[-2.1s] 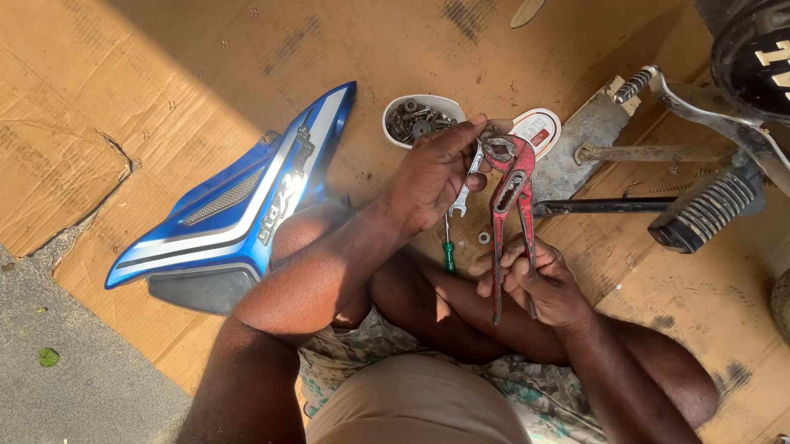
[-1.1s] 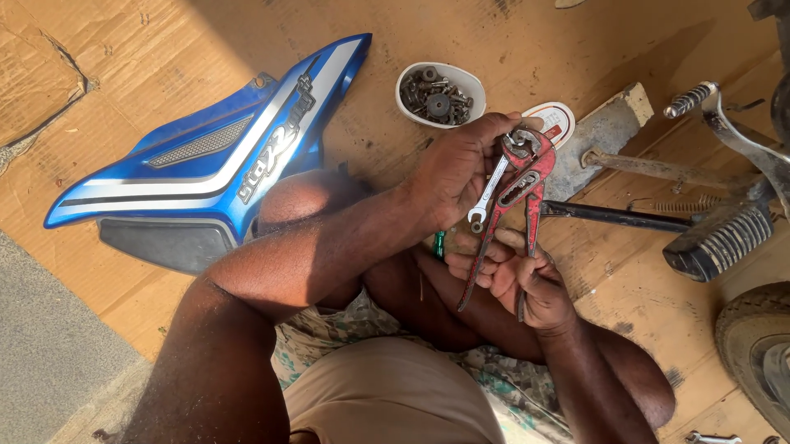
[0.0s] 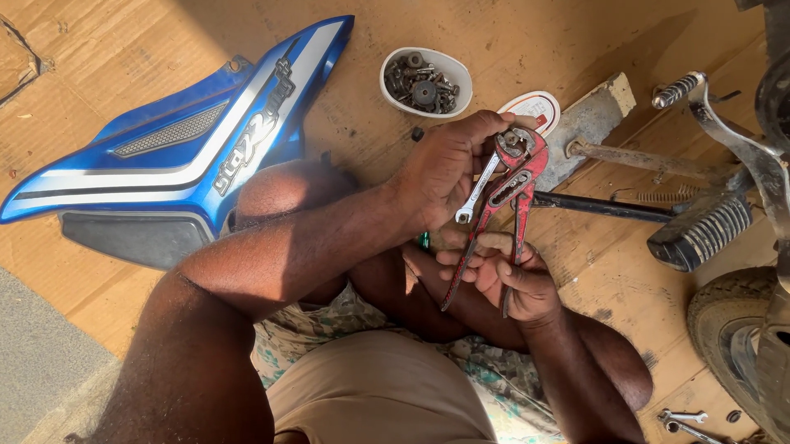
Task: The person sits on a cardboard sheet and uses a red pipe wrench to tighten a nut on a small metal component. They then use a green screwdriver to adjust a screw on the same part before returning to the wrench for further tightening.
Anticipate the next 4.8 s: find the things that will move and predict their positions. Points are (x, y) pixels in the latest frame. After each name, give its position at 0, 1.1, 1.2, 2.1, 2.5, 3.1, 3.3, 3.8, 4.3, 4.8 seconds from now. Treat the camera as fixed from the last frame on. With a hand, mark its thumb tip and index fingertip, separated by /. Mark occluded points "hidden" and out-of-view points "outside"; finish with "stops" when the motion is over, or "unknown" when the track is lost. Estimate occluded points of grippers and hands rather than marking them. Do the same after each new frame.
red pipe wrench pliers: (507, 200) (515, 207) (516, 207) (536, 213) (571, 195) (508, 185) (509, 185) (521, 184) (519, 185) (501, 181)
small silver open-end spanner: (483, 180) (476, 232) (475, 232) (456, 207) (466, 198) hidden hidden hidden hidden hidden
small metal component with nut: (515, 142) (523, 148) (524, 148) (546, 148) (528, 133) (528, 131) (531, 131) (535, 137) (533, 131) (517, 132)
left hand: (496, 116)/(526, 128) (535, 170)/(540, 164) (537, 170)/(539, 164) (526, 139)/(548, 139) (516, 134)/(534, 124) (516, 146)/(527, 113) (521, 147)/(532, 113) (525, 151)/(540, 111) (521, 149)/(540, 106) (509, 140)/(523, 110)
right hand: (501, 266)/(474, 242) (524, 260)/(473, 242) (522, 260)/(471, 241) (545, 270)/(527, 265) (553, 263)/(531, 235) (496, 249)/(496, 204) (492, 246)/(497, 201) (485, 246)/(507, 201) (472, 241)/(495, 210) (454, 240)/(460, 215)

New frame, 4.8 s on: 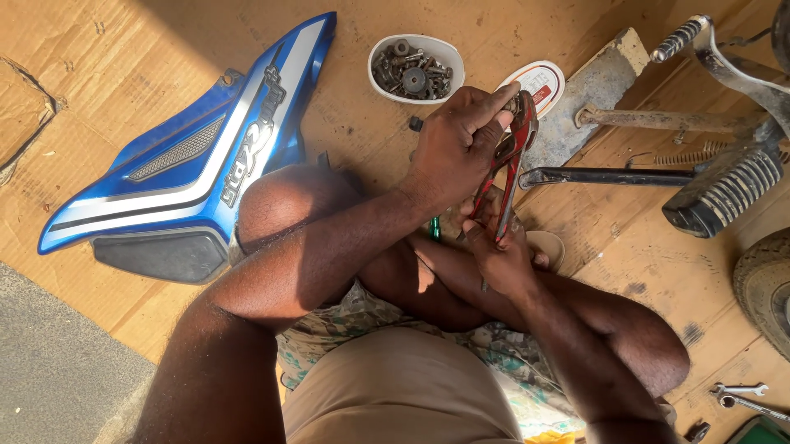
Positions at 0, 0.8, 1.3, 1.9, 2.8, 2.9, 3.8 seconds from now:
red pipe wrench pliers: (507, 160) (524, 179) (522, 175) (512, 168) (535, 170) (547, 175) (494, 121)
small metal component with nut: (512, 109) (527, 140) (516, 133) (505, 130) (539, 110) (554, 109) (480, 49)
left hand: (504, 119)/(516, 83) (504, 136)/(521, 126) (502, 129)/(517, 118) (489, 125)/(505, 114) (531, 206)/(534, 181) (533, 237)/(553, 202) (520, 179)/(531, 185)
right hand: (464, 228)/(467, 201) (535, 221)/(592, 166) (534, 219)/(586, 168) (537, 197)/(589, 163) (511, 248)/(479, 231) (531, 249)/(488, 240) (498, 203)/(475, 199)

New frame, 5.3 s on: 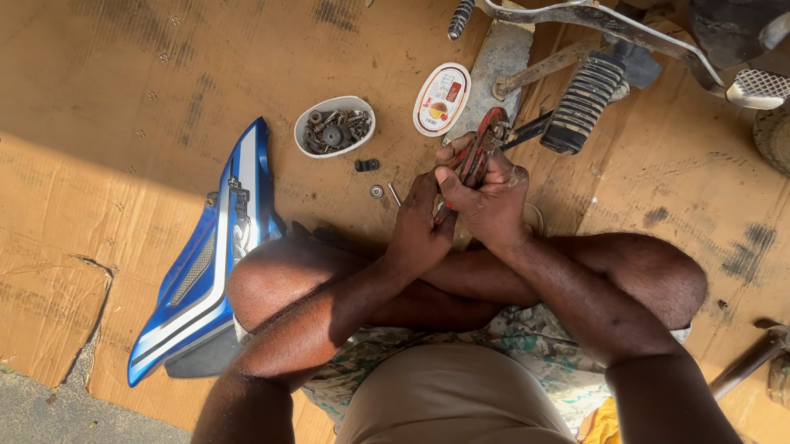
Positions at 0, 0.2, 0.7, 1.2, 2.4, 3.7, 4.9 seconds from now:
red pipe wrench pliers: (472, 163) (478, 171) (452, 172) (421, 228) (416, 274) (399, 201) (385, 178)
small silver open-end spanner: hidden hidden (469, 167) (448, 197) (432, 259) (504, 201) (471, 211)
small metal component with nut: (504, 133) (508, 153) (472, 133) (421, 182) (422, 238) hidden (436, 231)
left hand: (450, 209)/(445, 174) (450, 209)/(445, 163) (444, 210)/(449, 181) (440, 292)/(451, 280) (440, 337)/(449, 321) (420, 263)/(427, 233) (417, 238)/(422, 222)
right hand: (442, 170)/(450, 155) (443, 184)/(457, 156) (434, 197)/(446, 158) (460, 208)/(449, 218) (439, 272)/(428, 280) (503, 215)/(499, 197) (444, 233)/(440, 220)

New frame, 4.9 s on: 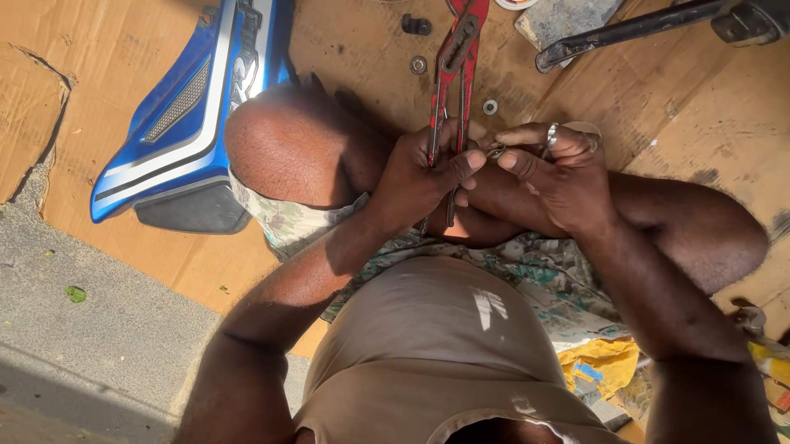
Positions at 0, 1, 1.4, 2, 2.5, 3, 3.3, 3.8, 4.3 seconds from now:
red pipe wrench pliers: (457, 64) (472, 97) (469, 80) (486, 123) (493, 163) (493, 179) (489, 182) (492, 185) (495, 184)
small silver open-end spanner: (551, 138) (544, 162) (517, 128) (571, 100) (589, 110) (572, 131) (566, 141) (566, 147) (568, 152)
small metal component with nut: (496, 153) (491, 159) (488, 131) (539, 99) (547, 107) (540, 121) (538, 127) (538, 135) (537, 136)
left hand: (479, 156)/(483, 137) (482, 160)/(483, 154) (478, 136)/(476, 123) (465, 190)/(481, 159) (452, 231)/(481, 205) (455, 243)/(470, 221) (454, 242)/(482, 202) (456, 247)/(484, 209) (458, 247)/(482, 210)
right hand: (506, 157)/(504, 140) (506, 163)/(509, 149) (498, 143)/(498, 127) (533, 110)/(539, 89) (539, 120)/(553, 92) (526, 134)/(554, 111) (518, 140)/(540, 122) (534, 136)/(536, 124) (516, 147)/(539, 127)

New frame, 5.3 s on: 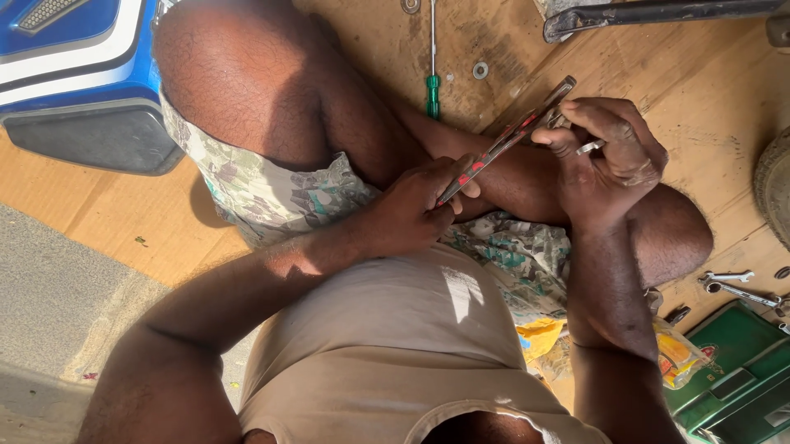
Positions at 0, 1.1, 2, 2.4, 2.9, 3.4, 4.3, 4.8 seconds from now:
red pipe wrench pliers: (501, 146) (505, 149) (504, 140) (504, 135) (513, 134) (513, 136) (526, 132) (513, 149)
small silver open-end spanner: (589, 148) (615, 129) (598, 123) (594, 111) (607, 107) (603, 107) (628, 115) (608, 130)
small metal component with nut: (555, 118) (579, 101) (568, 95) (566, 88) (577, 80) (576, 81) (598, 93) (584, 127)
left hand: (442, 209)/(481, 154) (450, 224)/(476, 143) (442, 220)/(488, 139) (447, 217)/(493, 144) (464, 204)/(502, 169) (462, 213)/(496, 169) (458, 212)/(485, 156) (446, 192)/(472, 133)
right hand: (537, 124)/(560, 112) (556, 108)/(594, 96) (543, 102)/(579, 90) (542, 97)/(575, 81) (558, 96)/(591, 76) (554, 92)/(586, 74) (594, 108)/(624, 84) (590, 144)/(603, 117)

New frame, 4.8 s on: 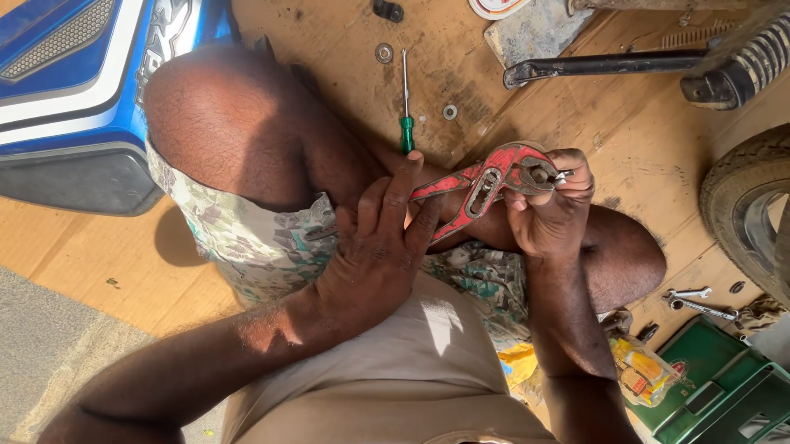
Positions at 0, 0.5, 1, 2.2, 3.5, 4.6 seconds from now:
small silver open-end spanner: (558, 178) hidden hidden (489, 234) (480, 237) (492, 225)
small metal component with nut: (537, 174) (538, 186) (538, 204) (536, 202) (544, 206) (538, 200)
left hand: (412, 241)/(432, 187) (416, 236)/(437, 184) (415, 234)/(438, 190) (409, 227)/(463, 196) (425, 232)/(442, 176) (421, 225)/(435, 168)
right hand: (543, 190)/(553, 164) (558, 198)/(559, 178) (538, 210)/(540, 183) (547, 216)/(555, 162) (556, 214)/(551, 169) (547, 210)/(531, 194)

